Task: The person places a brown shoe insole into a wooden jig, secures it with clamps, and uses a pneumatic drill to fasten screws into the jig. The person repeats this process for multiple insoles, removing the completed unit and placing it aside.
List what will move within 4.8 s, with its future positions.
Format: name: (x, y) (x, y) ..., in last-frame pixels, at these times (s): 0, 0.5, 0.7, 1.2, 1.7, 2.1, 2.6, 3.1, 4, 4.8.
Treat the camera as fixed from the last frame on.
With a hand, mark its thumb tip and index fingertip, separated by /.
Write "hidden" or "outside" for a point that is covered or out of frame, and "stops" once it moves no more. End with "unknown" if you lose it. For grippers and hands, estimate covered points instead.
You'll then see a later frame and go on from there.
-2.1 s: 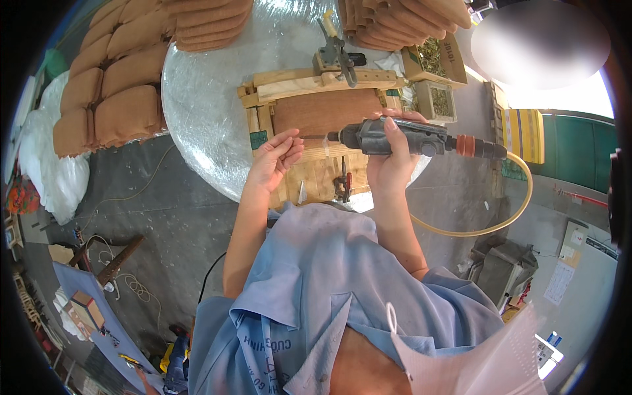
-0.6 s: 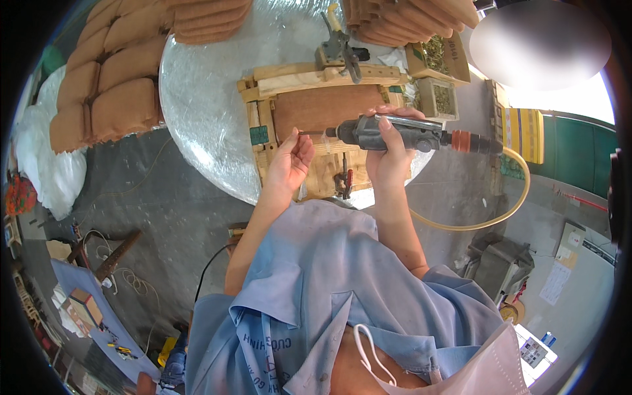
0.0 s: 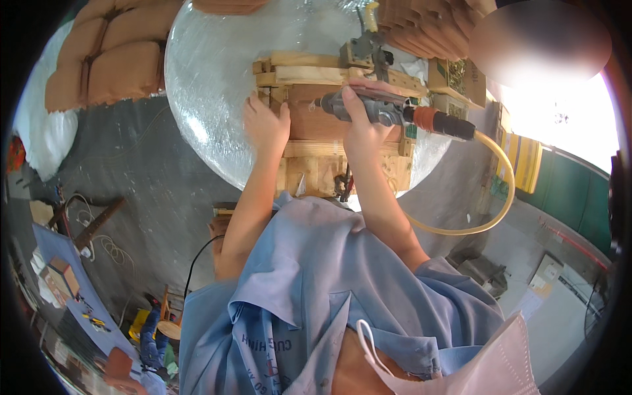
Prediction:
pneumatic screwdriver with yellow hose: (380, 109) (354, 86) (344, 99) (327, 121) (382, 92) (432, 188) (414, 152) (412, 129) hidden hidden
toggle clamp with yellow handle: (373, 47) (373, 47) (373, 47) (373, 47) (373, 47) (373, 47) (373, 47) (373, 47) (373, 47) (385, 41)
left hand: (282, 104)/(254, 94) (289, 107)/(257, 97) (290, 107)/(258, 96) (293, 109)/(261, 96) (288, 105)/(258, 97) (279, 102)/(249, 91) (258, 129)/(239, 113) (263, 148)/(245, 132) (268, 113)/(249, 125) (267, 114)/(248, 125)
right hand: (345, 93)/(372, 83) (314, 73)/(334, 64) (296, 92)/(319, 77) (281, 107)/(298, 95) (342, 77)/(368, 66) (457, 193)/(451, 189) (429, 162)/(420, 146) (420, 139)/(408, 133) (380, 13)/(375, 11) (406, 16)/(396, 13)

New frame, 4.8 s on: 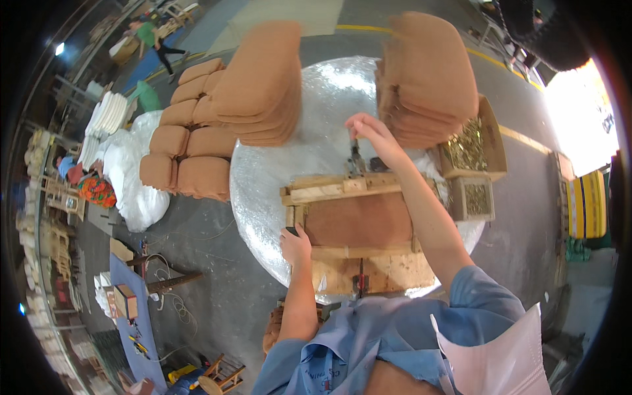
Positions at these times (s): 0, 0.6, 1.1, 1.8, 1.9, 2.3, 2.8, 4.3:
brown padded panel: (357, 221) (357, 221) (357, 221) (353, 217) (356, 217) (359, 218) (355, 220) (312, 176)
wooden guide bar with holes: (351, 188) (353, 185) (361, 201) (250, 224) (256, 222) (263, 221) (269, 212) (268, 219)
toggle clamp with red handle: (360, 282) (347, 277) (360, 282) hidden hidden hidden hidden hidden
left hand: (298, 225)/(287, 234) (322, 208)/(306, 188) (328, 217)/(321, 203) (256, 245)/(249, 246) (259, 242)/(252, 244) (266, 239)/(262, 242) (275, 240)/(264, 238) (235, 133)/(273, 125)
right hand: (353, 127)/(350, 127) (337, 278)/(340, 276) (359, 286)/(359, 284) (347, 247)/(360, 243) (363, 238)/(369, 244) (367, 226)/(365, 235) (370, 219)/(370, 217) (329, 203)/(325, 189)

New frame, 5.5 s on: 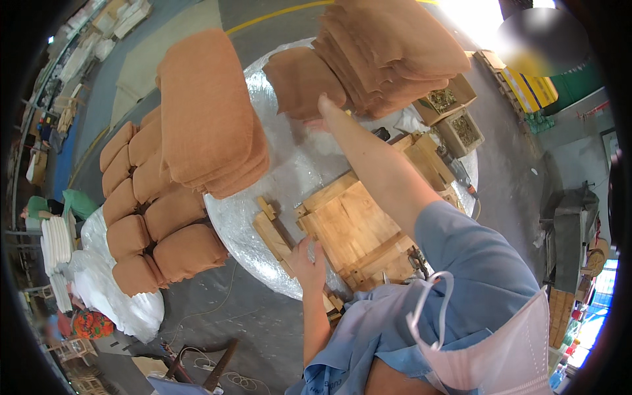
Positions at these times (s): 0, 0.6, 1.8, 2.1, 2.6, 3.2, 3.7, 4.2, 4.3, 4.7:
brown padded panel: (204, 104) (204, 104) (334, 94) (478, 261) (449, 239) (438, 224) (416, 184) (382, 197) (385, 198) (397, 197)
toggle clamp with yellow handle: (371, 151) (371, 151) (371, 151) (371, 151) (358, 153) (378, 146) (367, 145) stops
wooden flap with green hinges: (308, 229) (308, 229) (308, 229) (308, 229) hidden hidden (311, 236) (316, 239) (325, 239) (325, 239)
left hand: (317, 244)/(309, 238) (217, 198)/(215, 195) (238, 212)/(246, 180) (401, 281)/(407, 276) (330, 131)/(305, 127) (322, 104)/(325, 104) (329, 243)/(304, 243) (334, 245)/(311, 248) (348, 249)/(321, 253) (435, 203)/(423, 185)
right hand: (318, 95)/(319, 105) (389, 266)/(380, 267) (485, 224)/(463, 206) (509, 242)/(490, 218) (493, 247)/(471, 236) (476, 231)/(461, 224) (452, 190)/(437, 183) (409, 208)/(397, 211) (418, 216)/(411, 219) (435, 165)/(438, 164)

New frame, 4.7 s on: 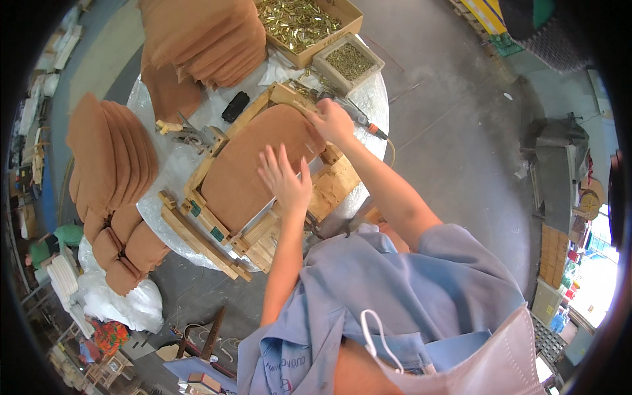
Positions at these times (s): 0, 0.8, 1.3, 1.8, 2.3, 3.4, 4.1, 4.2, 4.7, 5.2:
toggle clamp with red handle: (308, 222) (308, 222) (308, 222) (308, 222) (308, 222) (311, 220) (284, 212) (287, 214) (303, 220) (303, 220)
wooden flap with green hinges: (299, 104) (298, 108) (289, 111) (292, 116) (296, 120) stops
left hand: (303, 160)/(280, 145) (275, 129)/(256, 121) (235, 193)/(222, 190) (212, 193)/(195, 189) (281, 216)/(270, 202) (279, 210)/(268, 198) (263, 207)/(250, 188) (255, 201)/(244, 185) (191, 201)/(201, 209) (198, 202)/(203, 213)
right hand: (309, 113)/(319, 109) (309, 118)/(317, 119) (266, 108)/(262, 98) (269, 112)/(262, 104) (314, 181)/(309, 177) (329, 250)/(332, 240) (275, 204)/(277, 201) (280, 204)/(281, 200) (260, 105)/(258, 89) (259, 111)/(255, 102)

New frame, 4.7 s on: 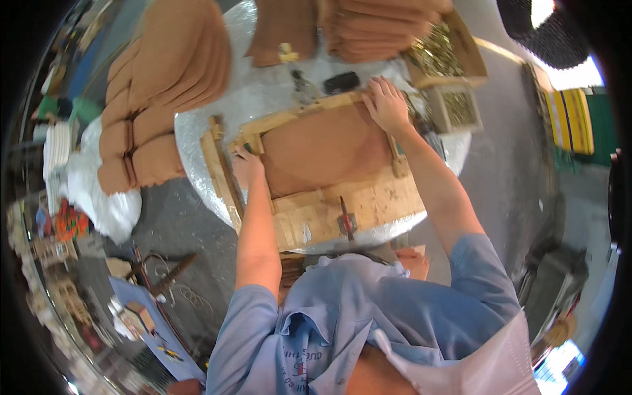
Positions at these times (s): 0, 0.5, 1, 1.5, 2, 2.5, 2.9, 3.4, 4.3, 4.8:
wooden guide bar with holes: (222, 178) (222, 178) (222, 178) (223, 180) (215, 189) (315, 139) (322, 119) (318, 126) (316, 125) (310, 129)
toggle clamp with yellow handle: (297, 77) (297, 77) (297, 77) (297, 77) (297, 77) (297, 77) (297, 77) (297, 77) (287, 87) (305, 92)
left hand: (239, 146)/(241, 159) (246, 151)/(243, 164) (257, 150)/(246, 170) (242, 199)/(221, 204) (226, 225)/(210, 225) (279, 163)/(274, 146) (299, 143)/(285, 125) (304, 144)/(293, 126) (306, 139)/(299, 125) (311, 140)/(302, 127)
right hand: (365, 97)/(371, 82) (357, 102)/(358, 91) (365, 98)/(369, 94) (384, 172)/(386, 160) (394, 189)/(393, 185) (386, 118)/(395, 105) (384, 112)/(383, 109) (383, 80)/(378, 80) (265, 41)/(264, 50) (271, 50)/(284, 55)

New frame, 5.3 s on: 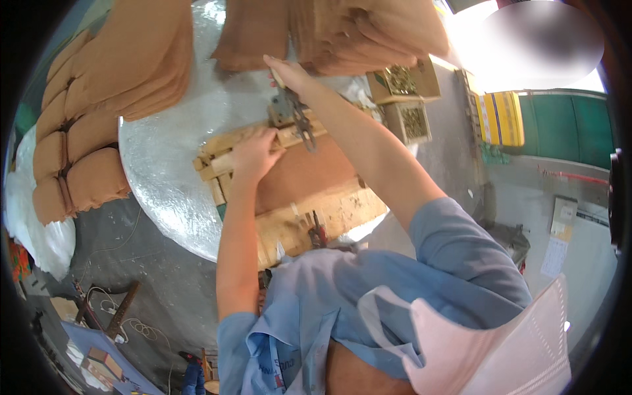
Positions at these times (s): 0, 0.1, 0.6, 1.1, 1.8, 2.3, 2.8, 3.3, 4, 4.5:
small brass metal piece: hidden hidden hidden hidden hidden hidden (376, 118) (375, 118) (347, 141) (349, 145)
left hand: (282, 148)/(273, 132) (261, 151)/(247, 137) (199, 188)/(204, 195) (196, 184)/(196, 188) unknown
right hand: (267, 61)/(269, 71) (303, 83)/(298, 87) (365, 134)/(364, 141) (358, 134)/(356, 135) (376, 129)/(373, 124) (377, 133)/(374, 130) (378, 129)/(375, 128) (376, 128)/(374, 127) (348, 144)/(348, 141) (351, 149)/(349, 144)

